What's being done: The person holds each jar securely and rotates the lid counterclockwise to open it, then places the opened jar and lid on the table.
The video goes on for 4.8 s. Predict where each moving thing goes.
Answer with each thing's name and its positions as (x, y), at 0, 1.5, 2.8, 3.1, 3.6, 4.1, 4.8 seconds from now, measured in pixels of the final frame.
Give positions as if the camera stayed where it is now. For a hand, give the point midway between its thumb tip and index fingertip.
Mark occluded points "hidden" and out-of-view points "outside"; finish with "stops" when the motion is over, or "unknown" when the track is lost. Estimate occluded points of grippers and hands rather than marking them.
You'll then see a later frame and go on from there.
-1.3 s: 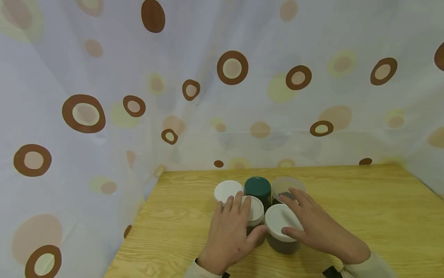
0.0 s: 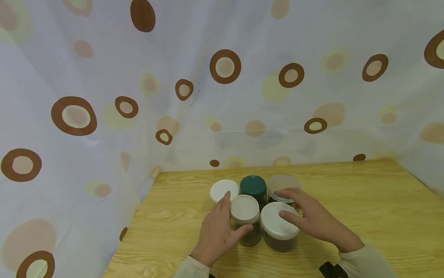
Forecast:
small glass jar with dark contents: (251, 235) (249, 233) (236, 214) (242, 214) (242, 213) (247, 215) (249, 212)
beige jar lid: (245, 208) (246, 208) (237, 196) (248, 199) (251, 200) (258, 201) (267, 197)
left hand: (245, 204) (252, 205) (244, 196) (253, 199) (256, 196) (261, 199) (260, 202)
right hand: (279, 200) (278, 203) (272, 201) (264, 197) (252, 196) (256, 194) (265, 188)

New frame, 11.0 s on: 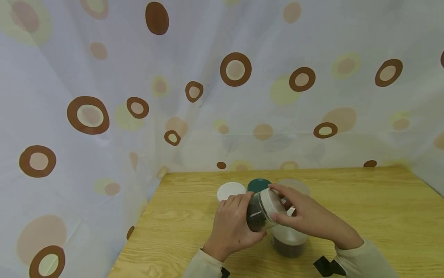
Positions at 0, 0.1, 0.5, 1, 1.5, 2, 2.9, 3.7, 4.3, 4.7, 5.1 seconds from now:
right hand: (272, 196) (272, 197) (279, 185) (276, 191) (271, 197) (270, 198) (272, 191) (267, 199) (268, 198) (275, 189) (270, 195)

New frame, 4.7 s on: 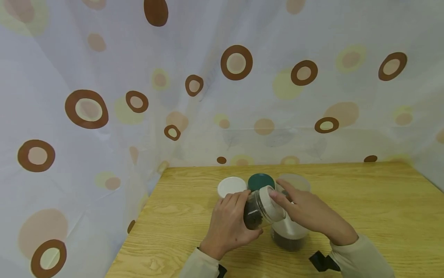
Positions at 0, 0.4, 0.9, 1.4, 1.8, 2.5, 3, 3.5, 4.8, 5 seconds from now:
small glass jar with dark contents: (253, 212) (254, 213) (253, 214) (254, 215) (239, 202) (203, 185) (200, 187) stops
beige jar lid: (271, 204) (271, 205) (271, 202) (274, 204) (278, 202) (291, 200) (299, 203) (303, 202) (345, 185) (345, 185)
left hand: (261, 207) (261, 208) (260, 208) (260, 211) (243, 199) (210, 179) (206, 178) (205, 181) (199, 181) (196, 175)
right hand: (275, 185) (271, 190) (269, 196) (271, 196) (275, 194) (285, 192) (295, 194) (299, 194) (345, 181) (345, 182)

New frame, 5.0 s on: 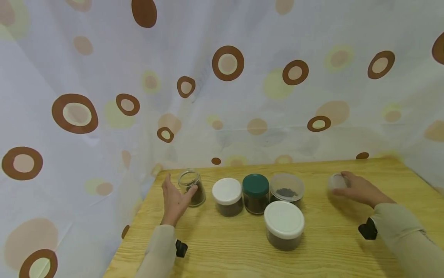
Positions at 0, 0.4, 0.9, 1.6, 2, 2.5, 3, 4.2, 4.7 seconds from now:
left hand: (190, 177) (200, 181) (212, 189) (208, 192) (214, 193) (221, 197) (243, 207) (293, 221) (290, 221)
right hand: (337, 180) (335, 186) (334, 188) (335, 187) (328, 173) (311, 178) (302, 194) (295, 196) (297, 198)

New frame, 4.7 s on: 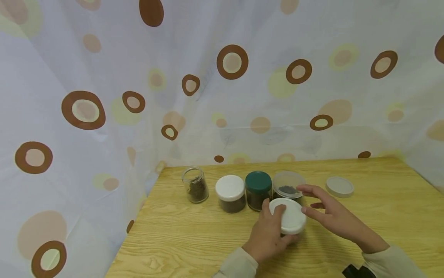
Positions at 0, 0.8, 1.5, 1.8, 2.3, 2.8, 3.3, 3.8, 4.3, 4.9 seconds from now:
wide plastic jar with dark contents: (287, 235) (272, 194) (260, 172) (261, 173) (260, 173) (259, 173) (256, 173) stops
wide white jar lid: (288, 215) (277, 180) (265, 158) (267, 158) (267, 160) (266, 160) (262, 160) (261, 161) (262, 162) (264, 163)
left hand: (293, 217) (277, 178) (267, 163) (269, 164) (267, 165) (267, 164) (263, 164) stops
right hand: (301, 194) (280, 181) (267, 158) (269, 156) (267, 158) (267, 155) (263, 155) (259, 158) (262, 162) (266, 156)

